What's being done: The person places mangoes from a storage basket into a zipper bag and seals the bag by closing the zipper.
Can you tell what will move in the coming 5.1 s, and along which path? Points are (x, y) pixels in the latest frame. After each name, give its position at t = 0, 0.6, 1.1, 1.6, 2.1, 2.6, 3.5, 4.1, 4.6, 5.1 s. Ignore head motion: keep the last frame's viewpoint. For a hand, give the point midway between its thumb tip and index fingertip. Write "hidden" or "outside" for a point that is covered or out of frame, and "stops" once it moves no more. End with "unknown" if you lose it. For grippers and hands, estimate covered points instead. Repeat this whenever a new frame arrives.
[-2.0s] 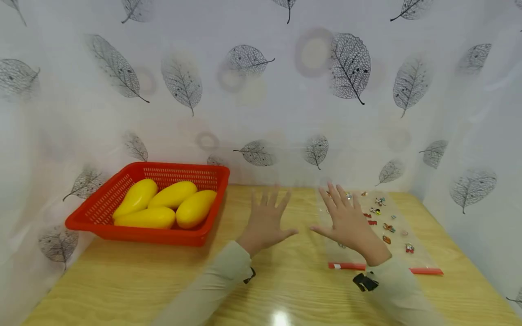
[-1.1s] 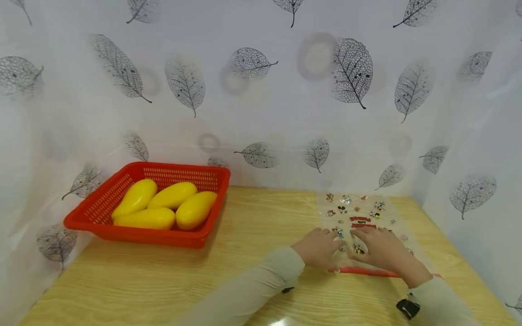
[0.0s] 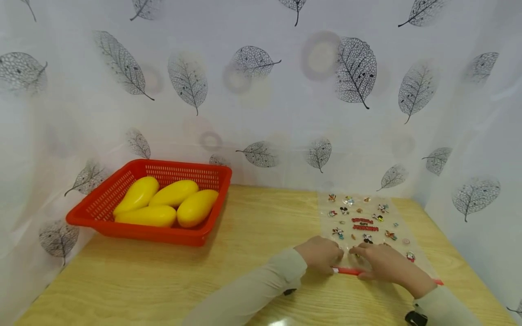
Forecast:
clear cartoon-printed bag with red zipper: (370, 233) (371, 233) (367, 232) (359, 233) (355, 233) (350, 233) (348, 233) (345, 232) (348, 235) (354, 238)
left hand: (335, 268) (334, 271) (334, 258) (326, 246) (320, 240) (308, 239) (319, 242) (312, 232) (310, 227) (313, 219)
right hand: (353, 268) (357, 271) (355, 261) (350, 258) (357, 259) (359, 259) (343, 249) (344, 251) (345, 251) (346, 246)

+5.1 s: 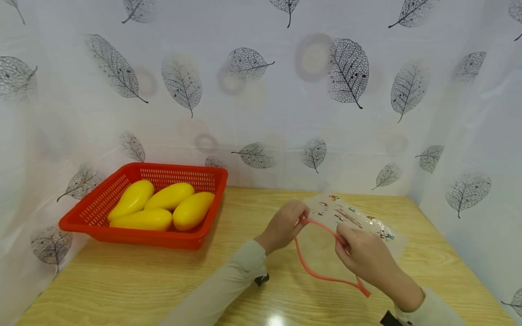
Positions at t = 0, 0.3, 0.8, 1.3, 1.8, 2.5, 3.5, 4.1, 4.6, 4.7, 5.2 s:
clear cartoon-printed bag with red zipper: (349, 236) (356, 241) (361, 251) (357, 250) (347, 242) (344, 241) (346, 239) (341, 242) (346, 251) (347, 251) (344, 246)
left hand: (309, 219) (317, 217) (327, 217) (307, 208) (294, 230) (293, 228) (291, 228) (278, 230) (282, 234) stops
right hand: (342, 244) (342, 243) (339, 241) (331, 230) (318, 219) (318, 245) (320, 259) (326, 239) (323, 233) stops

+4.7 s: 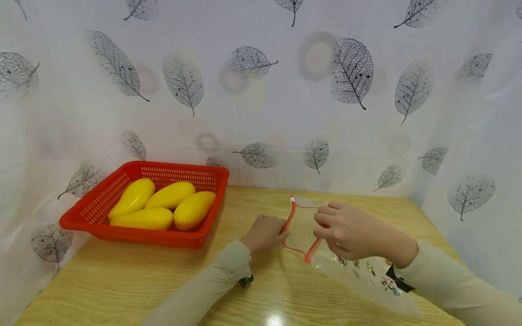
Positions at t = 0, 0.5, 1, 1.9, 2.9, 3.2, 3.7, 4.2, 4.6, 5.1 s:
clear cartoon-printed bag with red zipper: (349, 254) (346, 248) (343, 245) (337, 239) stops
left hand: (284, 235) (285, 235) (285, 224) (265, 223) (247, 214) (241, 207) (216, 190) (203, 188) (202, 192) (202, 196)

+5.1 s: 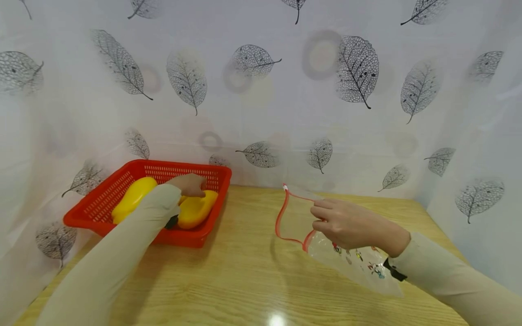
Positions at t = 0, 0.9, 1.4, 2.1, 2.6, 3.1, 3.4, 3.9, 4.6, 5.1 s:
clear cartoon-printed bag with red zipper: (336, 242) (333, 239) (335, 239) (338, 240) (332, 235) stops
yellow mango: (197, 209) (197, 209) (197, 209) (197, 209) (197, 209) (197, 209) (197, 209) (197, 210) (198, 205) (199, 197)
right hand: (324, 230) (323, 224) (322, 223) (324, 223) (330, 218) (331, 218) (330, 220) (328, 220) stops

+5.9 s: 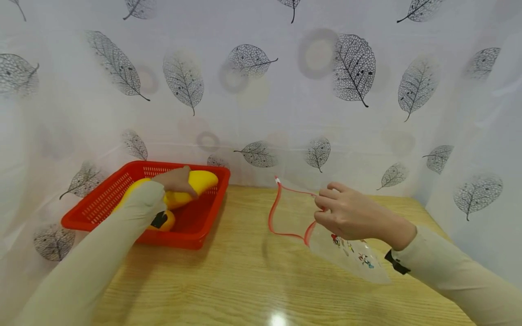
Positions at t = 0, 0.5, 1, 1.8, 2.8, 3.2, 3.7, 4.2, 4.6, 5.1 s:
yellow mango: (195, 183) (196, 179) (214, 181) (244, 198) (273, 214) (278, 214) (287, 219) (292, 224) (306, 229) (317, 231)
left hand: (195, 187) (196, 181) (212, 184) (243, 199) (269, 213) (273, 213) (285, 218) (291, 221) (290, 216) (283, 212)

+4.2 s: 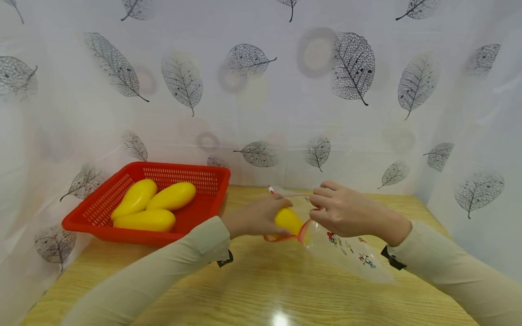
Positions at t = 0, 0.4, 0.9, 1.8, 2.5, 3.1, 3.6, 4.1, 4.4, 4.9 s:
clear cartoon-printed bag with red zipper: (325, 234) (323, 232) (323, 233) (322, 231) (319, 217) (316, 223) stops
yellow mango: (292, 224) (306, 229) (318, 231) (316, 230) (328, 231) stops
left hand: (292, 221) (290, 216) (283, 212) (270, 211) (283, 185) (269, 209) (250, 204) (216, 179) (202, 173) (192, 174)
right hand: (317, 217) (318, 217) (319, 216) (321, 217) (331, 217) stops

